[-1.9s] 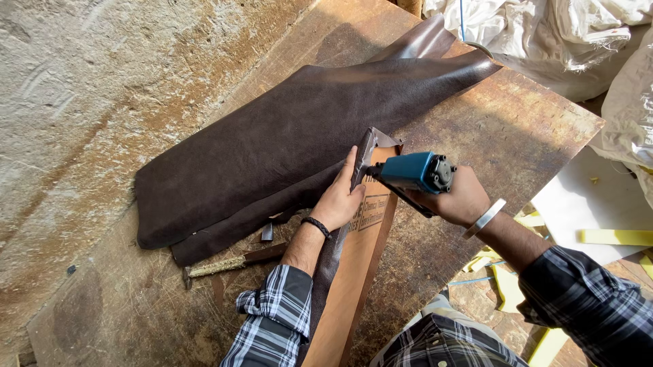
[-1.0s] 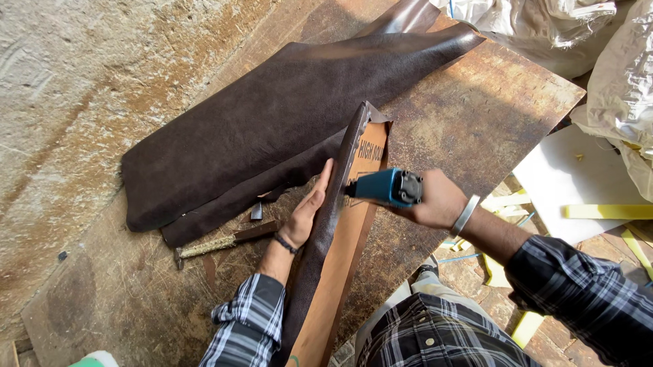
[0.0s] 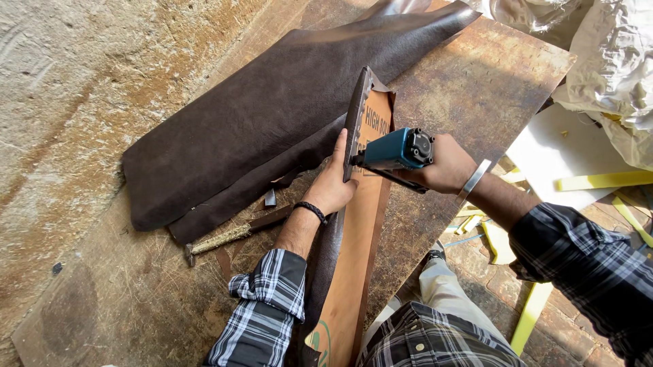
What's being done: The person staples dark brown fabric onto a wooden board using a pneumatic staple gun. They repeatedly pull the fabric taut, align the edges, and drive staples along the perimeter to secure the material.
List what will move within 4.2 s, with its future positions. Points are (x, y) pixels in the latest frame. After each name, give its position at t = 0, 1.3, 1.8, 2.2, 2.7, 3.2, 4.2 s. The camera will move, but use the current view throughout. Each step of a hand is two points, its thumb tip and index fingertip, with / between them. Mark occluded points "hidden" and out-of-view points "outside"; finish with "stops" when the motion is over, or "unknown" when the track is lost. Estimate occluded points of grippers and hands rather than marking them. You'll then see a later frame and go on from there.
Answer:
wooden board wrapped in dark brown fabric: (347, 245) (345, 257) (368, 195) (369, 188) (367, 193) (369, 199) (366, 189)
blue pneumatic staple gun: (396, 151) (383, 193) (423, 209) (395, 215) (424, 153) (409, 165) (414, 194)
left hand: (356, 180)/(341, 127) (345, 221)/(330, 168) (383, 154)/(368, 105) (348, 169)/(355, 137) (364, 179)/(358, 126) (364, 184)/(361, 128) (343, 226)/(332, 194)
right hand: (398, 174)/(399, 158) (386, 220)/(399, 209) (418, 234)/(419, 219) (400, 233)/(409, 223) (416, 176)/(422, 160) (404, 187)/(413, 172) (354, 204)/(354, 220)

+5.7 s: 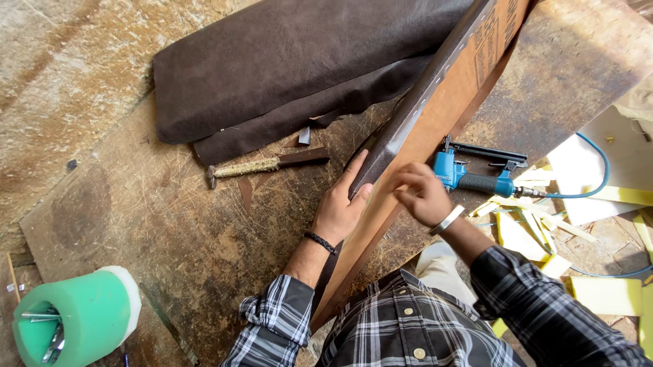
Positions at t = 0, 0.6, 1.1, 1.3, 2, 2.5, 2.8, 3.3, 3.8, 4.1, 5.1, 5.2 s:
wooden board wrapped in dark brown fabric: (403, 158) (399, 153) (405, 156) (403, 154) (409, 151) (401, 173) (393, 182) (393, 158) (393, 151) (428, 125) (416, 151) (408, 155)
blue pneumatic staple gun: (452, 170) (430, 185) (412, 207) (410, 205) (434, 179) (450, 163) (436, 182) (428, 189) (478, 146) (499, 130) (546, 81) (546, 81)
left hand: (370, 186)/(361, 150) (368, 188)/(357, 150) (363, 193)/(358, 150) (366, 194)/(358, 147) (384, 168)/(388, 116) (383, 173)/(395, 115) (378, 203)/(383, 128) (369, 205)/(370, 143) (376, 175)/(358, 129) (409, 157)/(395, 109) (398, 188)/(371, 173) (391, 192)/(368, 181)
right hand: (396, 189)/(396, 187) (427, 212)/(439, 208) (408, 234)/(412, 213) (409, 232)/(412, 214) (433, 209)/(440, 200) (446, 194)/(450, 181) (430, 206)/(435, 194) (419, 212)/(427, 203) (469, 177)/(475, 178) (504, 155)/(505, 124) (432, 156)/(416, 120) (424, 164)/(419, 127)

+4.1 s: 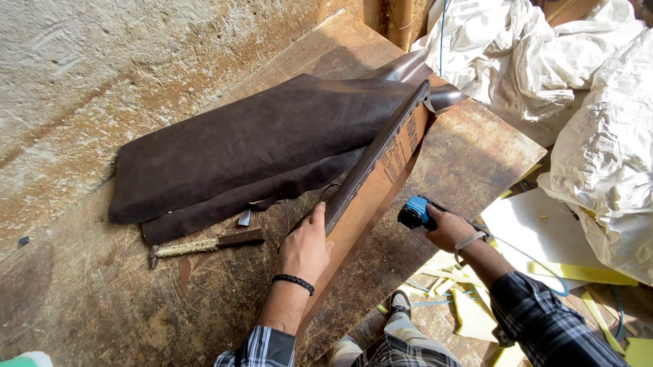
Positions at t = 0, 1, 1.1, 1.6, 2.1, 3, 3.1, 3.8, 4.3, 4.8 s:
wooden board wrapped in dark brown fabric: (347, 214) (339, 236) (331, 241) (322, 94) (384, 168) (361, 219) (367, 223) (390, 273) (353, 278) (301, 324)
blue pneumatic staple gun: (416, 213) (426, 183) (426, 183) (426, 183) (426, 183) (443, 196) (443, 200) (343, 303) outside outside
left hand: (332, 242)/(318, 201) (325, 270)/(301, 257) (317, 276)/(297, 264) (298, 243)/(258, 225) (287, 326)/(291, 310) (254, 364)/(254, 354) outside/(260, 361) outside outside outside
right hand: (428, 234)/(427, 205) (350, 242)/(336, 209) (341, 249)/(338, 216) (385, 51)/(407, 45) (425, 180)/(427, 182) (453, 217)/(460, 192) (452, 220)/(464, 187) (395, 297)/(379, 270) outside/(293, 358) outside

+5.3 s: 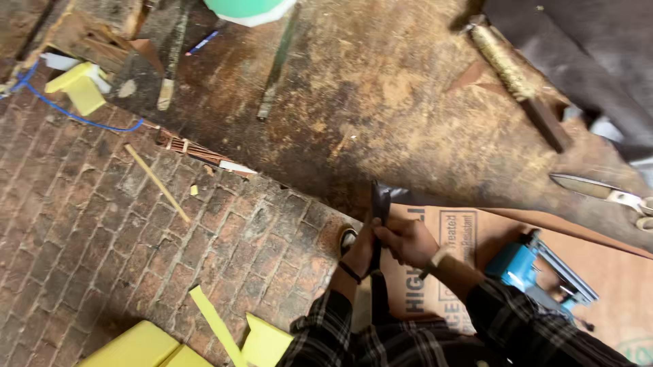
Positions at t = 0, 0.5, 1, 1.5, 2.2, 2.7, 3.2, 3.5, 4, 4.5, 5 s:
wooden board wrapped in dark brown fabric: (571, 285) (607, 289) (597, 284) (586, 256) (608, 262) (584, 278) (569, 267) (566, 249) (578, 240) (592, 226) (633, 283)
blue pneumatic staple gun: (515, 265) (522, 253) (402, 184) (392, 194) (446, 236) (397, 179) (386, 199) (387, 202) (394, 217) (413, 213) (546, 281)
left hand: (378, 220)/(397, 219) (403, 206)/(395, 183) (406, 199)/(387, 174) (412, 206)/(394, 169) (401, 208)/(411, 207) (412, 208)/(397, 178) (409, 224)/(407, 205) (416, 224)/(414, 205) (418, 241)/(405, 198) (418, 246)/(404, 196) (412, 221)/(406, 190)
right hand: (381, 234)/(386, 250) (525, 283)/(556, 247) (427, 212)/(433, 208) (422, 222)/(430, 218) (469, 264)/(474, 258) (434, 207)/(444, 204) (425, 226)/(438, 226) (425, 229)/(442, 228) (432, 240)/(440, 235) (435, 243)/(447, 242) (518, 302)/(536, 308)

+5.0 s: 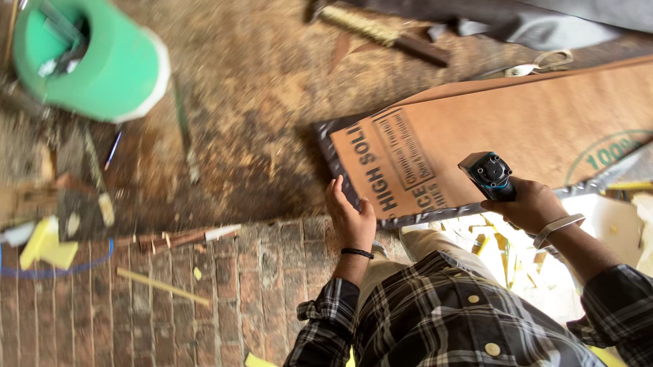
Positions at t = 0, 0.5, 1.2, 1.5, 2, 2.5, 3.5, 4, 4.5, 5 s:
wooden board wrapped in dark brown fabric: (541, 138) (477, 140) (468, 148) (507, 130) (474, 133) (564, 113) (554, 104) (563, 98) (557, 103) (549, 111)
blue pneumatic staple gun: (490, 175) (537, 187) (525, 199) (522, 198) (512, 159) (548, 150) (548, 150) (605, 132) outside outside
left hand: (365, 197)/(341, 177) (453, 151)/(454, 125) (456, 88)/(449, 88) (515, 97)/(503, 76) (474, 134)/(454, 121) outside/(636, 46) outside outside outside outside
right hand: (485, 206)/(501, 200) (528, 209)/(536, 210) (531, 217)/(533, 220) (523, 216)/(527, 222) (515, 175)/(531, 162) outside/(643, 104) (640, 79)/(614, 91) (607, 152)/(614, 144) outside outside

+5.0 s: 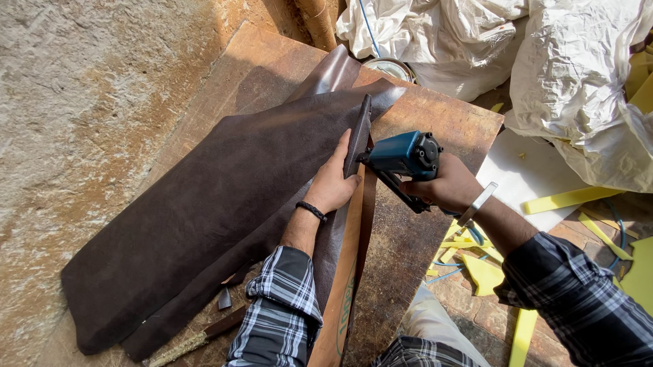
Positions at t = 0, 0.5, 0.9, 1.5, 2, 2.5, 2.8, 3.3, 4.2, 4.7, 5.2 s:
wooden board wrapped in dark brown fabric: (337, 296) outside outside stops
blue pneumatic staple gun: (404, 156) (391, 226) (322, 289) outside outside outside outside outside outside outside outside
left hand: (358, 179)/(346, 131) (343, 252)/(330, 237) (322, 359)/(277, 337) outside outside outside outside outside outside outside outside
right hand: (407, 189)/(408, 176) (388, 261)/(378, 248) (321, 329)/(307, 320) outside outside outside outside outside outside outside outside

